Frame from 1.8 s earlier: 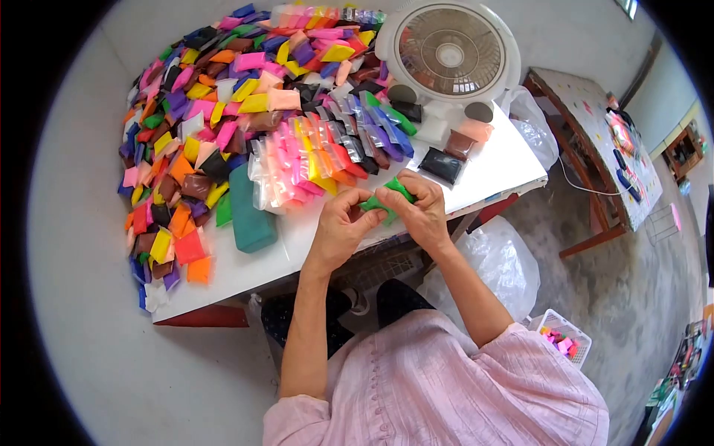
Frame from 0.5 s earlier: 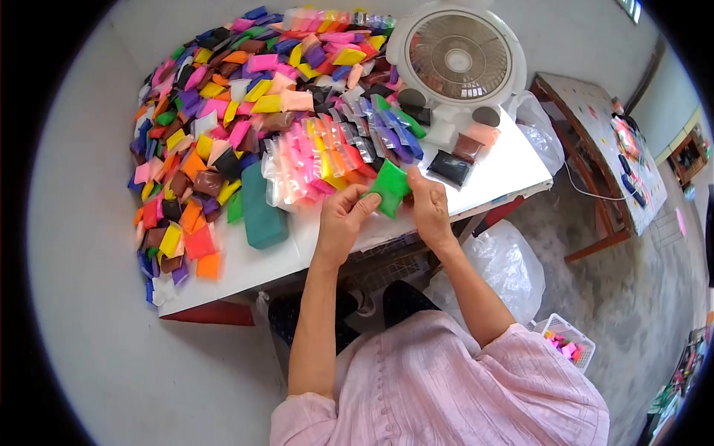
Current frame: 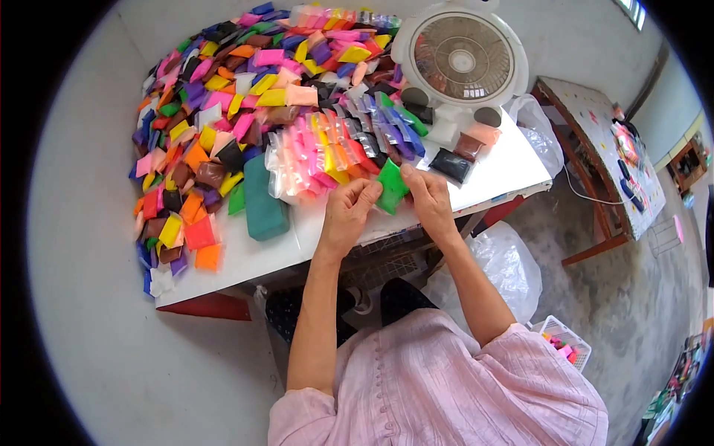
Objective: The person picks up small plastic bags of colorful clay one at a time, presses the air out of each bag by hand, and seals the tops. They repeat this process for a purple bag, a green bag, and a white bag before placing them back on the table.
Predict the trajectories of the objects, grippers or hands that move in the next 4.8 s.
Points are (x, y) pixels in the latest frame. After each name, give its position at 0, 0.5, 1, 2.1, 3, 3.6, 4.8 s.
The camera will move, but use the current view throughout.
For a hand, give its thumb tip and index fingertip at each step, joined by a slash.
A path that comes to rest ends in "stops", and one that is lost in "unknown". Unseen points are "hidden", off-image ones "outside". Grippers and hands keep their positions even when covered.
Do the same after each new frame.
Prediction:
small bag of green clay: (390, 187) (392, 184) (382, 184) (385, 194) (394, 208) (398, 206) (405, 248)
left hand: (380, 184)/(385, 195) (388, 192)/(390, 198) (377, 195)/(376, 191) (375, 190)/(377, 186) (381, 185)/(382, 190) (394, 206)/(398, 195) (391, 246)/(406, 220)
right hand: (397, 173)/(397, 187) (407, 161)/(409, 187) (394, 176)/(390, 177) (388, 190)/(392, 193) (401, 204)/(394, 212) (400, 209)/(405, 217) (419, 237)/(418, 222)

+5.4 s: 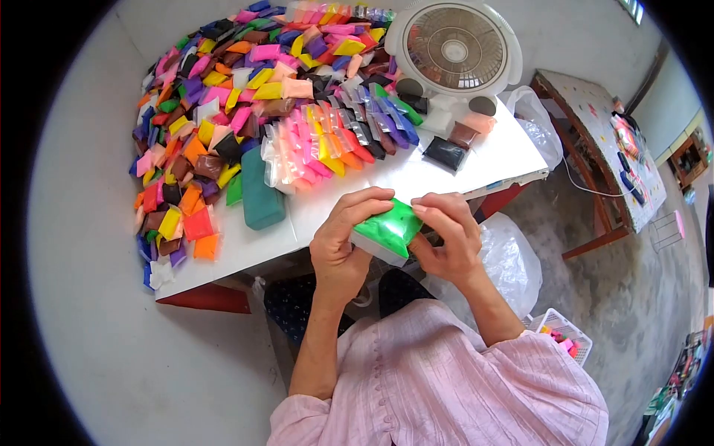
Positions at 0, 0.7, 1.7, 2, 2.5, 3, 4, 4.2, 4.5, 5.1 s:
small bag of green clay: (388, 231) (390, 233) (407, 238) (407, 244) (393, 258) (393, 258) (391, 210) (388, 211) (390, 213) (398, 221)
left hand: (383, 230)/(391, 203) (386, 234)/(394, 205) (399, 234)/(401, 212) (395, 236)/(402, 215) (398, 243)/(403, 220) (392, 244)/(403, 223) (382, 227)/(380, 214) (381, 227)/(377, 213) (365, 215)/(378, 209) (385, 221)/(388, 214)
right hand: (407, 224)/(418, 207) (411, 225)/(407, 208) (396, 240)/(403, 219) (396, 243)/(404, 218) (400, 251)/(404, 229) (399, 251)/(399, 228) (394, 219)/(387, 219) (398, 210)/(387, 217) (401, 208)/(396, 226) (409, 203)/(411, 227)

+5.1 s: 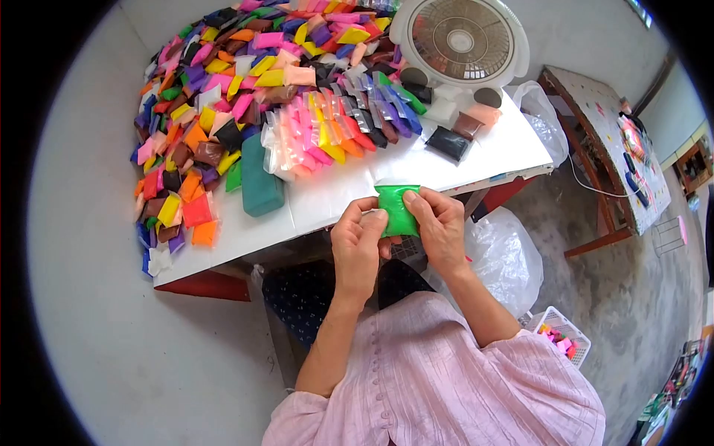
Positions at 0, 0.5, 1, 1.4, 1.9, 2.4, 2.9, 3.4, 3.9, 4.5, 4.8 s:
small bag of green clay: (397, 210) (392, 200) (412, 206) (408, 217) (412, 222) (413, 218) (408, 211) (409, 222) (409, 215) (400, 191) (398, 186)
left hand: (383, 209)/(387, 203) (404, 217)/(380, 195) (392, 203)/(378, 183) (398, 198)/(396, 190) (400, 202)/(400, 203) (401, 199)/(396, 186) (401, 216)/(393, 183) (396, 220)/(399, 190) (392, 217)/(398, 197) (390, 210)/(392, 184) (395, 194)/(393, 176)
right hand: (409, 191)/(411, 216) (404, 199)/(405, 192) (418, 203)/(412, 186) (417, 207)/(411, 192) (426, 208)/(412, 190) (425, 202)/(414, 191) (422, 227)/(425, 216) (417, 234)/(431, 212) (419, 224)/(413, 198) (406, 196)/(401, 185) (403, 188)/(399, 178)

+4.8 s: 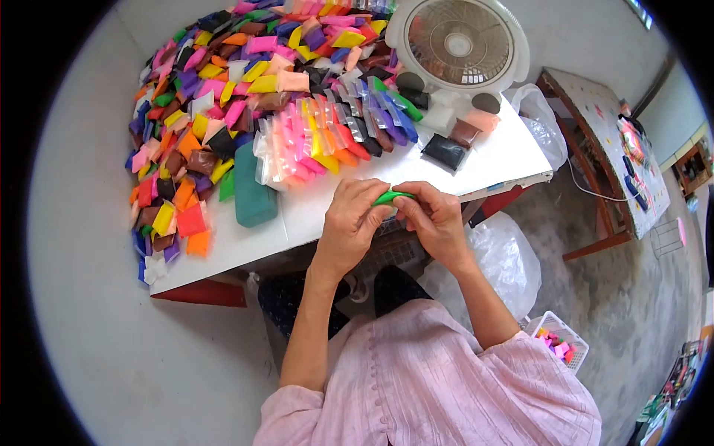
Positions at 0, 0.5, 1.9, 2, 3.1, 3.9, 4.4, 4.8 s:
small bag of green clay: (392, 198) (389, 190) (382, 185) stops
left hand: (389, 208)/(386, 188) (387, 192)/(384, 182) (379, 189)/(378, 173) (376, 185)/(373, 161) (377, 177)/(373, 168) (379, 185)/(373, 166) (377, 193)/(374, 167) (375, 190)/(376, 172)
right hand: (397, 201)/(394, 190) (398, 194)/(401, 180) (396, 179)/(395, 166) (393, 179)/(393, 165) (391, 181)/(394, 167) (393, 186)/(395, 176) (397, 199)/(396, 173) (402, 197)/(399, 181)

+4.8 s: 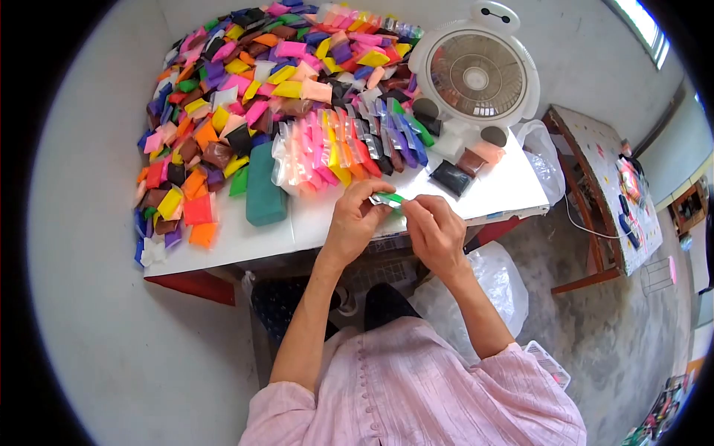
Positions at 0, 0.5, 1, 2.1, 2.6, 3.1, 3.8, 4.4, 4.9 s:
small bag of green clay: (389, 203) (394, 203) (396, 205) (436, 146) (426, 141) stops
left hand: (384, 206)/(388, 189) (389, 203)/(393, 190) (391, 204)/(392, 193) (398, 189)/(399, 187) stops
right hand: (410, 215)/(410, 200) (406, 207)/(412, 202) (408, 205)/(412, 200) (442, 150)/(450, 153) (430, 152)/(439, 150) (435, 159)/(439, 149) (434, 160)/(440, 156) (445, 171)/(450, 161) (449, 176)/(455, 170)

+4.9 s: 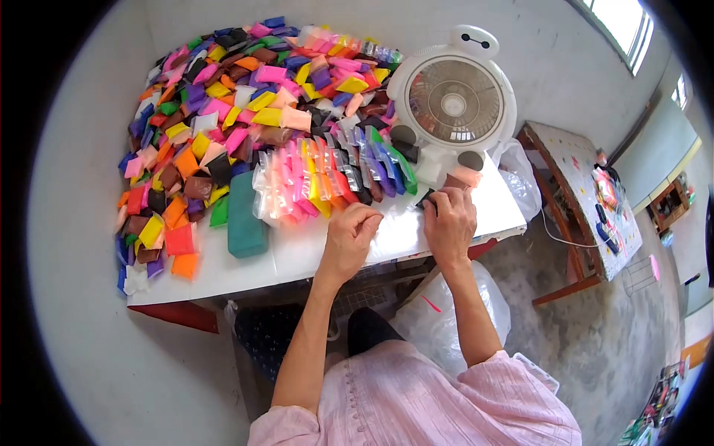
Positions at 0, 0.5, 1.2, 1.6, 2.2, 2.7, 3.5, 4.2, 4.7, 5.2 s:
small bag of white clay: (432, 173) (432, 173) (432, 173) (427, 168) (444, 169) (381, 249) (391, 260) (391, 258) (403, 245) (396, 258)
left hand: (377, 220)/(379, 220) (377, 221)/(379, 221) (369, 254)/(369, 250) (371, 255)/(369, 251) (369, 252)/(370, 244) (387, 246)/(387, 239) (379, 248)/(388, 253) (383, 258)/(386, 245) (379, 278)/(383, 242) (388, 266)/(386, 256)
right hand: (428, 204)/(434, 198) (409, 189)/(416, 180) (441, 185)/(443, 181) (430, 180)/(432, 168) (462, 170)/(464, 169) (399, 238)/(401, 240) (403, 247)/(408, 256) (405, 244)/(406, 247) (404, 240)/(396, 235) (398, 250)/(395, 236)

